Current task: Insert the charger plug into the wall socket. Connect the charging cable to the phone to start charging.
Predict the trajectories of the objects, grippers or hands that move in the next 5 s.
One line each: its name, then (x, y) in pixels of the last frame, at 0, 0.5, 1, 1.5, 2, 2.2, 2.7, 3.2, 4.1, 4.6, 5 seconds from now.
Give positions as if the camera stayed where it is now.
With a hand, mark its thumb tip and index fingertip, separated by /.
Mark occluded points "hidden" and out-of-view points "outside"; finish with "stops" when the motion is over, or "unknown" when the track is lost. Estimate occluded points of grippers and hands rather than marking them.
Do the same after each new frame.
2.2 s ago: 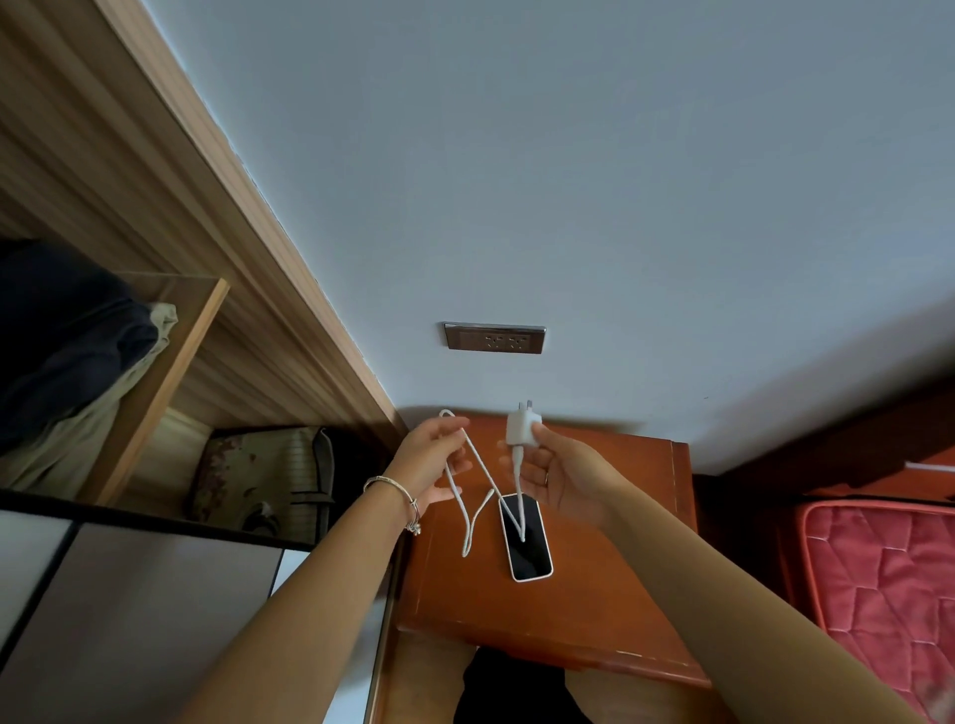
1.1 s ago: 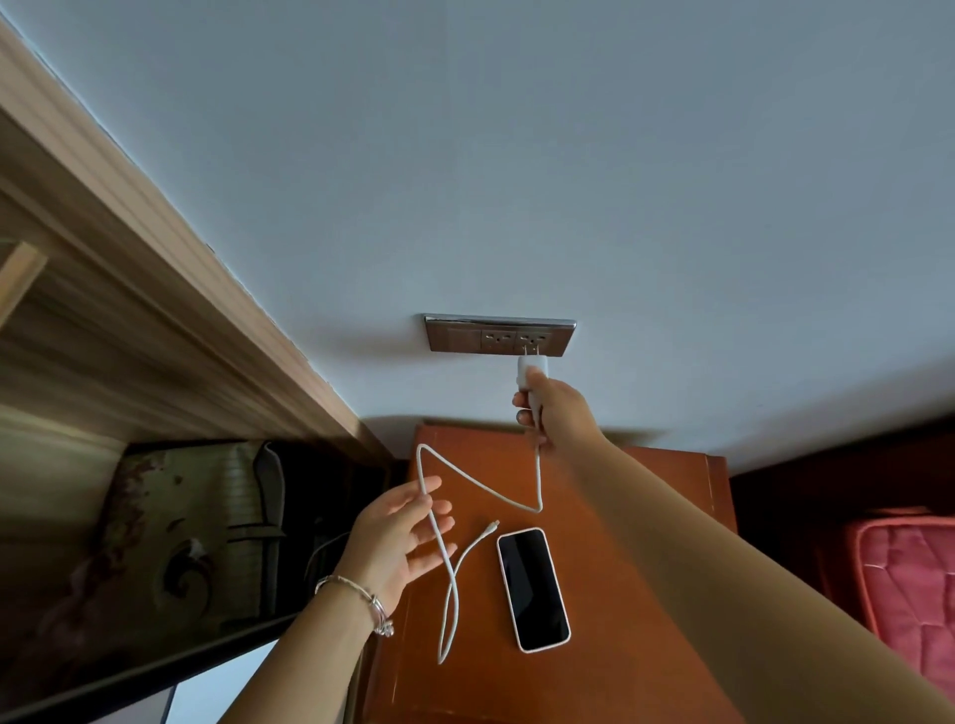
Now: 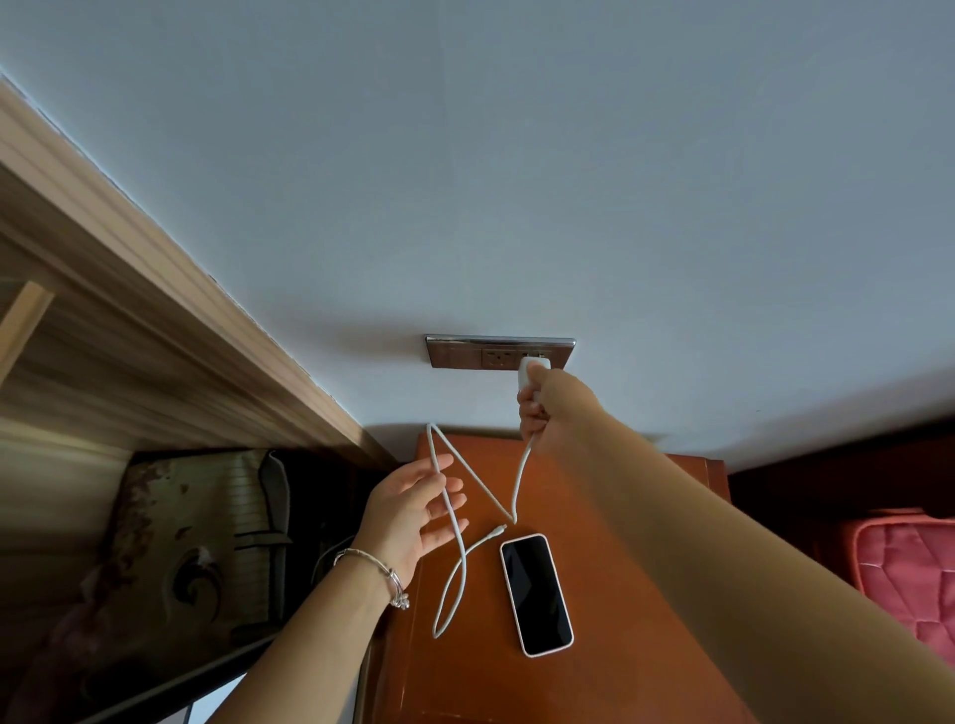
white charging cable: (439, 469) (437, 449) (435, 437) (437, 461) (443, 461) (444, 469) (444, 485) (444, 525) (490, 688) (411, 706) outside
left hand: (446, 480)/(454, 459) (443, 464)/(453, 444) (441, 454)/(450, 433) (444, 479)/(454, 459) (451, 478)/(460, 459) (453, 487)/(461, 467) (453, 502)/(462, 483) (453, 543)/(462, 517) (506, 702)/(513, 664) outside/(437, 702) outside/(403, 720)
right hand: (525, 377)/(522, 386) (524, 376)/(519, 386) (526, 368)/(524, 381) (531, 369)/(515, 388) (534, 369)/(521, 386) (528, 381)/(514, 399) (533, 391)/(517, 406) (575, 487)/(568, 489) outside (612, 649)/(590, 642) (670, 603)/(649, 599)

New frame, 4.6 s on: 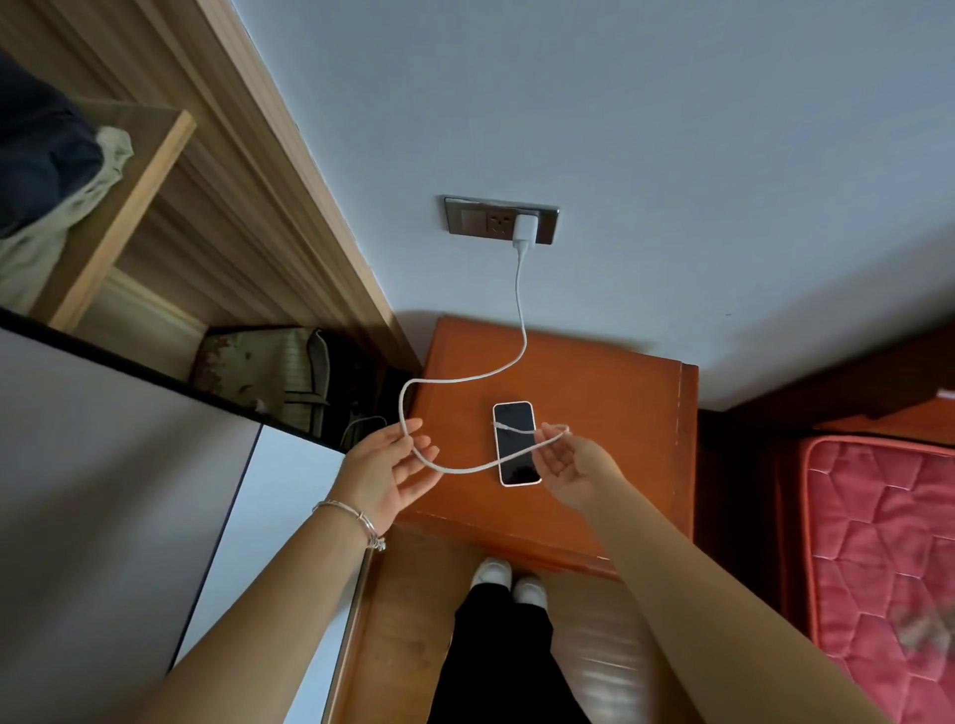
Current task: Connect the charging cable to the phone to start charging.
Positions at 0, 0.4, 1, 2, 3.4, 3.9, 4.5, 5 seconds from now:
white charging cable: (406, 433) (384, 456) (420, 464) (442, 435) (442, 436) (451, 425) (466, 466) (464, 478)
smartphone in white case: (516, 443) (516, 443) (516, 443) (516, 443) (519, 442) (515, 437) (496, 411) (485, 409)
left hand: (413, 444)/(423, 425) (393, 473)/(400, 461) (427, 477)/(432, 469) (474, 457)/(479, 443) (503, 448)/(504, 438) (504, 437)/(500, 434) (483, 417)/(483, 411) (476, 418)/(476, 414)
right hand: (555, 434)/(540, 428) (604, 411)/(590, 409) (595, 424)/(586, 415) (559, 452)/(552, 447) (559, 446)/(550, 440) (587, 426)/(572, 423) (582, 444)/(564, 450) (563, 452)/(549, 459)

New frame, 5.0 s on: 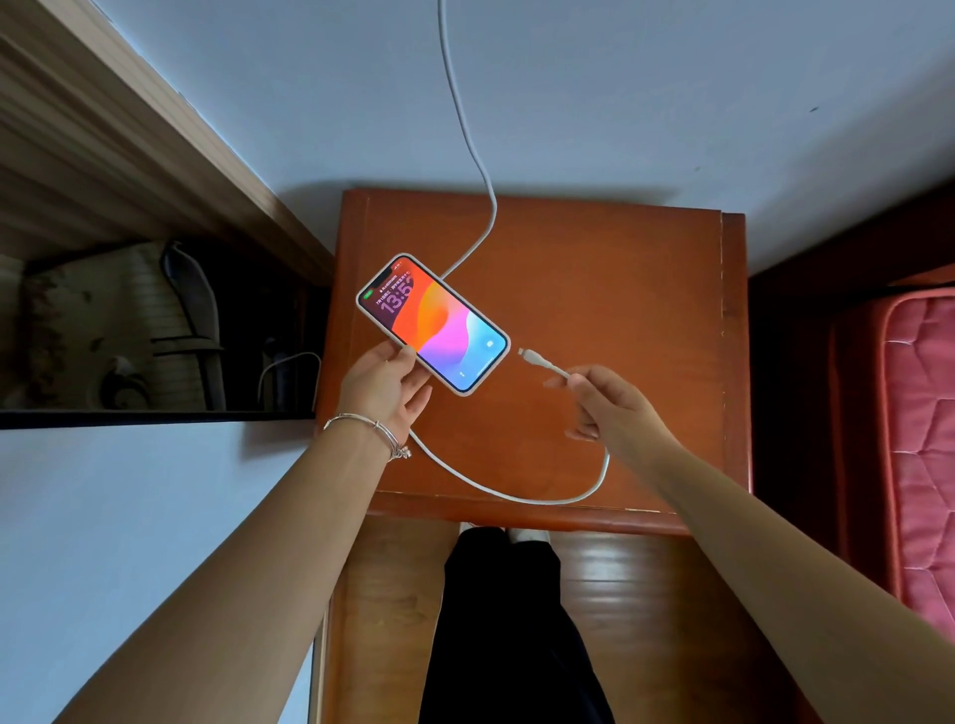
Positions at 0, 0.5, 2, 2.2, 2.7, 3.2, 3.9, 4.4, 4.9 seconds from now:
white charging cable: (415, 439) (415, 452) (433, 484) (434, 485) (430, 483) (425, 486) (381, 384) stops
smartphone in white case: (433, 324) (431, 321) (455, 328) (458, 328) (461, 321) (463, 339) (512, 370) (518, 366) (523, 365)
left hand: (420, 341)/(420, 334) (421, 344)/(418, 333) (441, 364)/(439, 349) (443, 363)/(440, 352) (441, 356)/(435, 339) (445, 370)/(443, 354) (485, 384)/(487, 368) (480, 369)/(483, 360) (487, 366)/(487, 360)
right hand: (569, 376)/(547, 389) (545, 386)/(532, 393) (536, 386)/(534, 396) (535, 386)/(534, 398) (535, 387)/(537, 397) (532, 405)/(529, 417) (559, 366)/(537, 358) (557, 370)/(544, 359) (556, 365)/(549, 361)

